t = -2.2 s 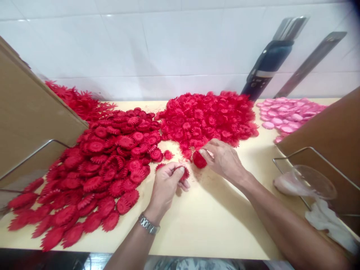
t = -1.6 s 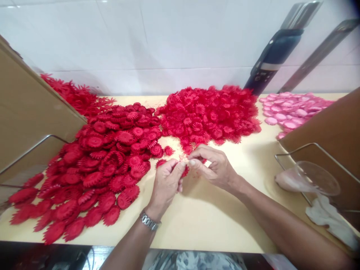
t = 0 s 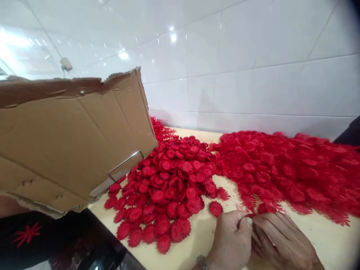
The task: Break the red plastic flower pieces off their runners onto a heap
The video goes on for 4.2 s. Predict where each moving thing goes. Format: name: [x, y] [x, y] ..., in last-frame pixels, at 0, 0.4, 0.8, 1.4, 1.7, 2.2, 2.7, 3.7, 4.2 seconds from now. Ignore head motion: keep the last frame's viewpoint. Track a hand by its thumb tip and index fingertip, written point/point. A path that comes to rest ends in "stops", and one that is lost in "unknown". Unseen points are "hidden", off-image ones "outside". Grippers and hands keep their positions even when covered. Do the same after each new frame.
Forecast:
stack of red plastic flower pieces: [251, 219] [259, 221] [260, 218] [256, 215] [256, 217] [260, 220] [262, 223] [270, 210] [264, 213]
left hand: [256, 215]/[263, 236] [258, 219]/[263, 230] [262, 222]/[256, 212] [261, 221]/[257, 221] [264, 226]/[260, 221] [260, 226]/[262, 227] [252, 224]/[252, 230] [282, 216]/[277, 213] [269, 213]/[264, 220]
right hand: [255, 235]/[247, 235] [256, 220]/[251, 212] [264, 217]/[263, 224] [261, 217]/[262, 219] [261, 221]/[257, 217] [268, 219]/[269, 229] [279, 212]/[278, 221] [280, 210]/[286, 225] [280, 219]/[278, 227]

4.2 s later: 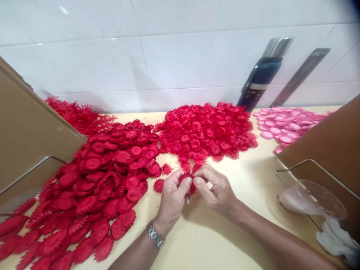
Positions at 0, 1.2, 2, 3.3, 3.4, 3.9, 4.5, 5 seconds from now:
stack of red plastic flower pieces: [188, 178] [194, 177] [193, 176] [193, 177] [193, 176] [197, 180] stops
left hand: [191, 176]/[190, 183] [193, 178]/[196, 186] [190, 181]/[194, 185] [194, 178]/[192, 183] [195, 179]/[193, 183] [197, 181]/[192, 191] [196, 181]/[195, 184] [200, 182]/[197, 183]
right hand: [196, 178]/[197, 185] [195, 179]/[192, 179] [194, 178]/[193, 179] [196, 179]/[191, 177] [195, 179]/[191, 177] [207, 165]/[207, 171] [194, 180]/[197, 178] [198, 181]/[196, 184]

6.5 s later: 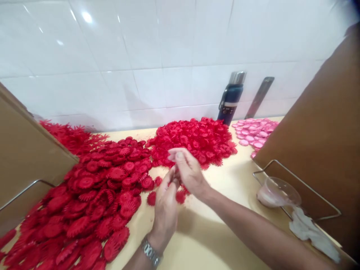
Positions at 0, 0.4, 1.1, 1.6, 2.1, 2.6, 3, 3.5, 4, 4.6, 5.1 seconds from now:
stack of red plastic flower pieces: hidden hidden hidden hidden hidden hidden hidden hidden [169, 196] [176, 191] [177, 192]
left hand: [177, 177]/[178, 169] [130, 159]/[139, 150] [136, 165]/[149, 150] [142, 170]/[152, 153] [132, 175]/[142, 157] [136, 176]/[145, 159] [142, 176]/[149, 159] [164, 177]/[176, 162] [160, 180]/[168, 173] [182, 192]/[181, 182] [182, 189]/[181, 191]
right hand: [178, 155]/[168, 155] [149, 198]/[149, 165] [159, 174]/[159, 152] [166, 165]/[167, 148] [170, 176]/[168, 156] [172, 181]/[166, 161] [170, 171]/[170, 154] [170, 157]/[173, 140] [172, 189]/[172, 189] [182, 186]/[176, 183] [184, 180]/[182, 179]

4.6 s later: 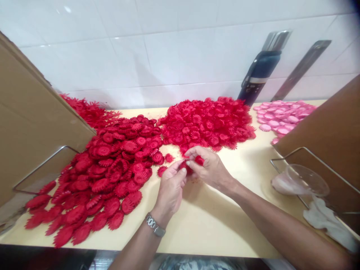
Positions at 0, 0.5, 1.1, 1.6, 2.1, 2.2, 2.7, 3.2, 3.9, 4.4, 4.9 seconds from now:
left hand: [191, 167]/[190, 158] [191, 165]/[190, 167] [190, 166]/[189, 163] [189, 164]/[186, 166] [184, 162]/[183, 174] [184, 163]/[184, 175] [189, 168]/[188, 175] [184, 167]/[185, 172] [180, 164]/[180, 167] [181, 162]/[178, 175] [188, 169]/[188, 168]
right hand: [191, 162]/[185, 159] [194, 157]/[191, 156] [187, 167]/[187, 169] [189, 165]/[187, 164] [187, 170]/[187, 171] [188, 169]/[187, 170] [191, 165]/[191, 171] [208, 149]/[206, 152] [203, 149]/[200, 154] [198, 154]/[194, 159] [195, 163]/[191, 167]

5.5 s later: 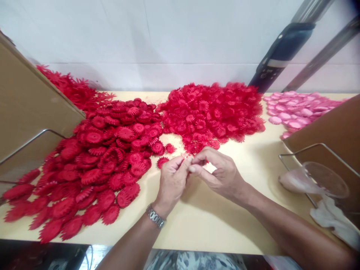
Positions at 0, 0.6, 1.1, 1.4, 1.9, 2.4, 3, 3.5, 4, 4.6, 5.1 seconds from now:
left hand: [190, 157]/[186, 173] [190, 158]/[190, 174] [192, 162]/[191, 174] [190, 159]/[189, 172] [195, 161]/[196, 170] [193, 161]/[194, 172] [189, 158]/[187, 164] [190, 157]/[182, 172] [193, 159]/[189, 176] [194, 159]/[192, 169] [184, 156]/[184, 167]
right hand: [193, 165]/[195, 167] [196, 162]/[194, 168] [207, 147]/[208, 153] [211, 144]/[209, 147] [194, 160]/[199, 162] [196, 159]/[196, 163] [197, 157]/[191, 155] [189, 168]/[195, 169] [199, 159]/[203, 165] [201, 157]/[201, 165] [212, 145]/[210, 149]

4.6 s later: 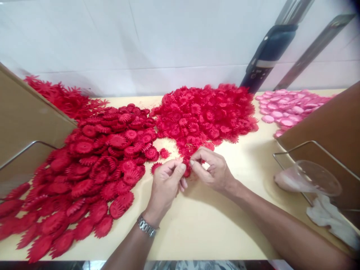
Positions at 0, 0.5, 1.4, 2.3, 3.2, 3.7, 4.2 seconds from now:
stack of red plastic flower pieces: [185, 166] [174, 163] [180, 167] [183, 166] [189, 167] [186, 170] [187, 171]
left hand: [186, 164]/[185, 175] [176, 162]/[177, 174] [182, 165]/[180, 172] [185, 165]/[178, 182] [190, 170]/[187, 173] [187, 170]/[183, 176] [186, 174]/[184, 180]
right hand: [194, 162]/[194, 170] [205, 149]/[204, 153] [188, 171]/[186, 171] [184, 177]/[186, 176] [191, 167]/[197, 174] [193, 161]/[196, 168] [191, 168]/[195, 174]

